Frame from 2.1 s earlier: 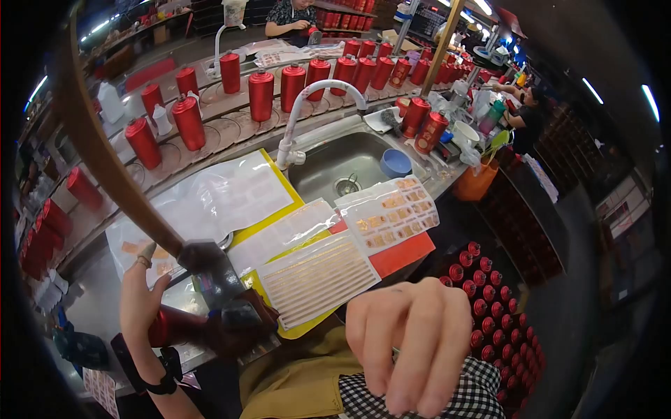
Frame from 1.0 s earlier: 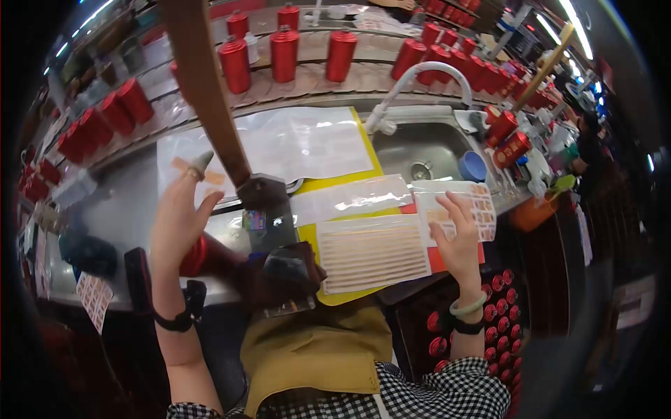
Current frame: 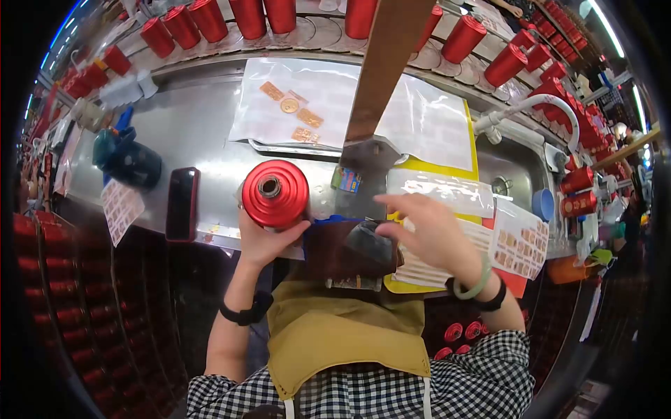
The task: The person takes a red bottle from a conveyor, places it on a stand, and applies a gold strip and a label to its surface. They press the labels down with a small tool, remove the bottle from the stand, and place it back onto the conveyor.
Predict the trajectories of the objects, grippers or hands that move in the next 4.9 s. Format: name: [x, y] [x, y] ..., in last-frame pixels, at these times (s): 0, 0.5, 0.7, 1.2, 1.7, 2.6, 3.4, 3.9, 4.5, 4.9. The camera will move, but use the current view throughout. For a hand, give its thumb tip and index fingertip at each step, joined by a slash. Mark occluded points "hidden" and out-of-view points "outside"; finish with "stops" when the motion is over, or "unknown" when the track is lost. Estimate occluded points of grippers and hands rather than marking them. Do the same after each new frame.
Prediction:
red metal bottle: [276, 195] [338, 230] [367, 235] [369, 214] [367, 215] [385, 218] [383, 215] [364, 214] stops
dark flat scraper: [370, 242] [422, 238] [419, 236] [411, 231] [413, 231] [416, 232] hidden hidden hidden hidden
small square gold decal: [305, 135] [305, 135] [305, 135] [305, 135] [306, 126] hidden [493, 177] [495, 183] [435, 141] [434, 141]
left hand: [306, 226]/[268, 179] [333, 218]/[333, 189] [370, 217]/[361, 197] [370, 194]/[351, 168] [317, 161]/[308, 149] [299, 133]/[305, 113] [384, 274]/[372, 186] [370, 269]/[345, 195] stops
right hand: [385, 227]/[380, 199] [400, 244]/[403, 217] [376, 264]/[401, 208] [391, 232]/[406, 189] [379, 242]/[402, 195] [410, 229]/[414, 197] [496, 172]/[495, 168] [501, 174]/[502, 173] [447, 149]/[449, 139] [443, 213]/[443, 203]

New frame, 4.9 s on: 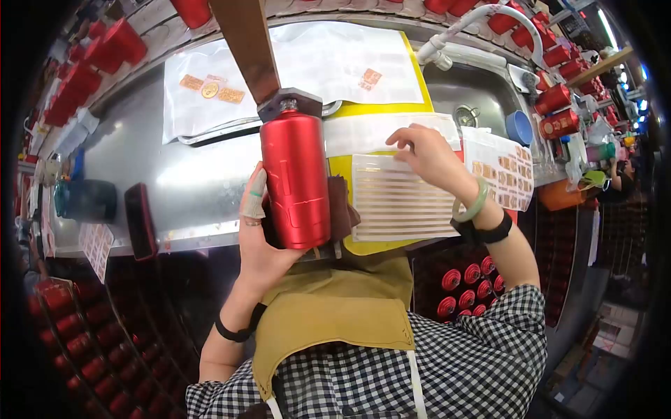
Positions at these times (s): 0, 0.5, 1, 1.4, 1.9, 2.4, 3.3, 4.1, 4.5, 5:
dark flat scraper: hidden hidden hidden hidden [401, 213] [349, 251] [355, 240] [355, 239] [356, 240] [366, 237]
thin gold strip: [390, 160] [386, 157] [386, 156] [383, 144] [359, 202] [302, 248] [310, 245] [307, 245] [316, 244] [316, 244]
left hand: [318, 234]/[265, 169] [308, 230]/[272, 178] [310, 235]/[268, 186] [299, 231]/[257, 188] [302, 235]/[274, 196] [300, 238]/[270, 196] [300, 247]/[267, 196] [296, 251]/[273, 222] [301, 248]/[304, 240] [295, 238]/[298, 239]
right hand: [395, 155]/[394, 144] [392, 158]/[395, 146] [399, 153]/[401, 147] [392, 157]/[395, 150] [374, 210]/[373, 208] [320, 252]/[320, 252] [328, 242]/[330, 240] [327, 242]/[330, 241] [328, 243]/[332, 240] [339, 240]/[341, 237]

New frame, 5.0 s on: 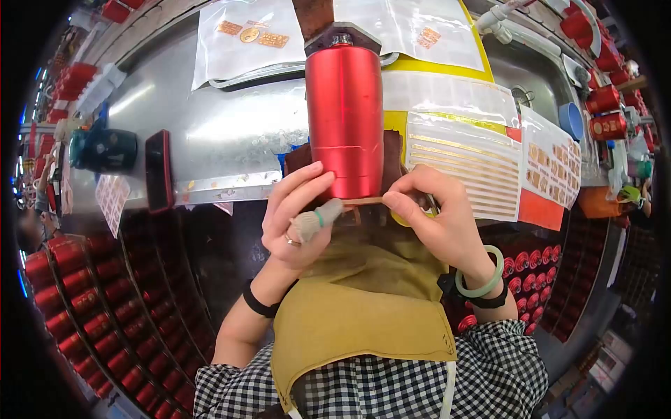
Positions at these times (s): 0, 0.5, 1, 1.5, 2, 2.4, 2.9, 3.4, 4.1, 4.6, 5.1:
left hand: [335, 193]/[339, 193] [339, 196]/[333, 186] [340, 202]/[353, 201] [335, 202]/[344, 199] [334, 199]/[335, 194] [329, 195]/[311, 170] [335, 194]/[323, 173] [330, 194]/[324, 169] [336, 199]/[329, 180] [346, 200]/[354, 187] [335, 196]/[324, 174]
right hand: [390, 199]/[391, 197] [391, 199]/[392, 199] [388, 201]/[390, 201] [388, 200]/[390, 202] [387, 201]/[389, 201] [384, 200]/[388, 201] [384, 201]/[390, 201] [385, 196]/[390, 197] [378, 198]/[386, 198] [379, 198]/[386, 196] [411, 195]/[405, 183]

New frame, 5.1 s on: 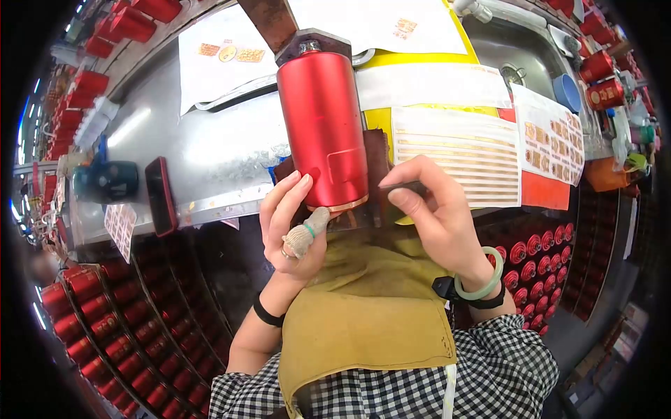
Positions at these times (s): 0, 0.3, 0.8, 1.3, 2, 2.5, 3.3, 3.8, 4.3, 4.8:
dark flat scraper: [409, 190] [395, 201] [384, 206] [396, 201] [412, 202] [370, 204] [371, 203] stops
thin gold strip: [348, 205] [344, 207] [341, 208] [348, 207] [340, 207] [334, 207] stops
left hand: [322, 203]/[306, 184] [321, 203]/[305, 181] [321, 207]/[309, 185] [326, 209]/[317, 191] [334, 206]/[350, 203] [333, 204]/[327, 174] [331, 194]/[307, 164] [334, 191]/[328, 166] [338, 190]/[339, 166] [334, 199]/[299, 161]
right hand: [395, 195]/[388, 183] [374, 198]/[378, 186] [356, 206]/[369, 188] [373, 197]/[378, 185] [392, 200]/[393, 185] [384, 238]/[369, 219] [386, 239]/[371, 223] [390, 233]/[373, 218] [394, 230]/[378, 214] [396, 230]/[378, 215]

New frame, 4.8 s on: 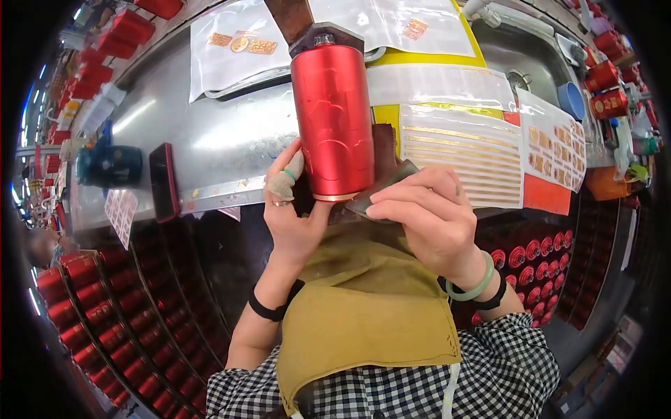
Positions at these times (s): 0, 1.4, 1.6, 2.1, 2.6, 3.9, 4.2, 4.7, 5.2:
dark flat scraper: [381, 190] hidden hidden hidden hidden hidden hidden [518, 119] [475, 86]
gold label with round emblem: [239, 44] [239, 44] [239, 44] [239, 44] [239, 44] [239, 44] [239, 44] [240, 41] [221, 31]
left hand: [339, 190]/[307, 149] [356, 189]/[309, 122] [355, 191]/[307, 123] [353, 188]/[307, 123] [352, 188]/[309, 122] [254, 100]/[229, 63] [256, 55]/[263, 40] [258, 53]/[269, 48] [203, 13]/outside
right hand: [401, 220]/[384, 203] [514, 85]/[519, 82] [510, 97]/[512, 94] [510, 83]/[516, 79] [440, 71]/[453, 63] [590, 165]/[595, 161] [539, 88]/[542, 75] [500, 105]/[501, 92] [447, 83]/[447, 69]

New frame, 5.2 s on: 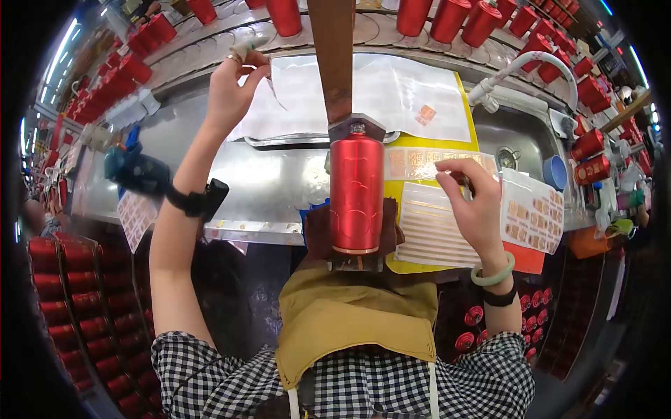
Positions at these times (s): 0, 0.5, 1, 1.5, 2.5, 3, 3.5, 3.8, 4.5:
dark flat scraper: [461, 180] [364, 133] [425, 232] [408, 218] stops
gold label with round emblem: [274, 91] [310, 120] [357, 243] [354, 223] stops
left hand: [264, 72]/[265, 59] [275, 102]/[264, 73] [295, 220]/[299, 198] [316, 211]/[315, 195] [322, 217]/[322, 201] [308, 207]/[326, 212] [329, 223]/[325, 204] stops
right hand: [442, 177]/[444, 166] [326, 137]/[330, 121] [392, 245]/[396, 241] [384, 228]/[388, 225] [383, 219]/[387, 221] stops

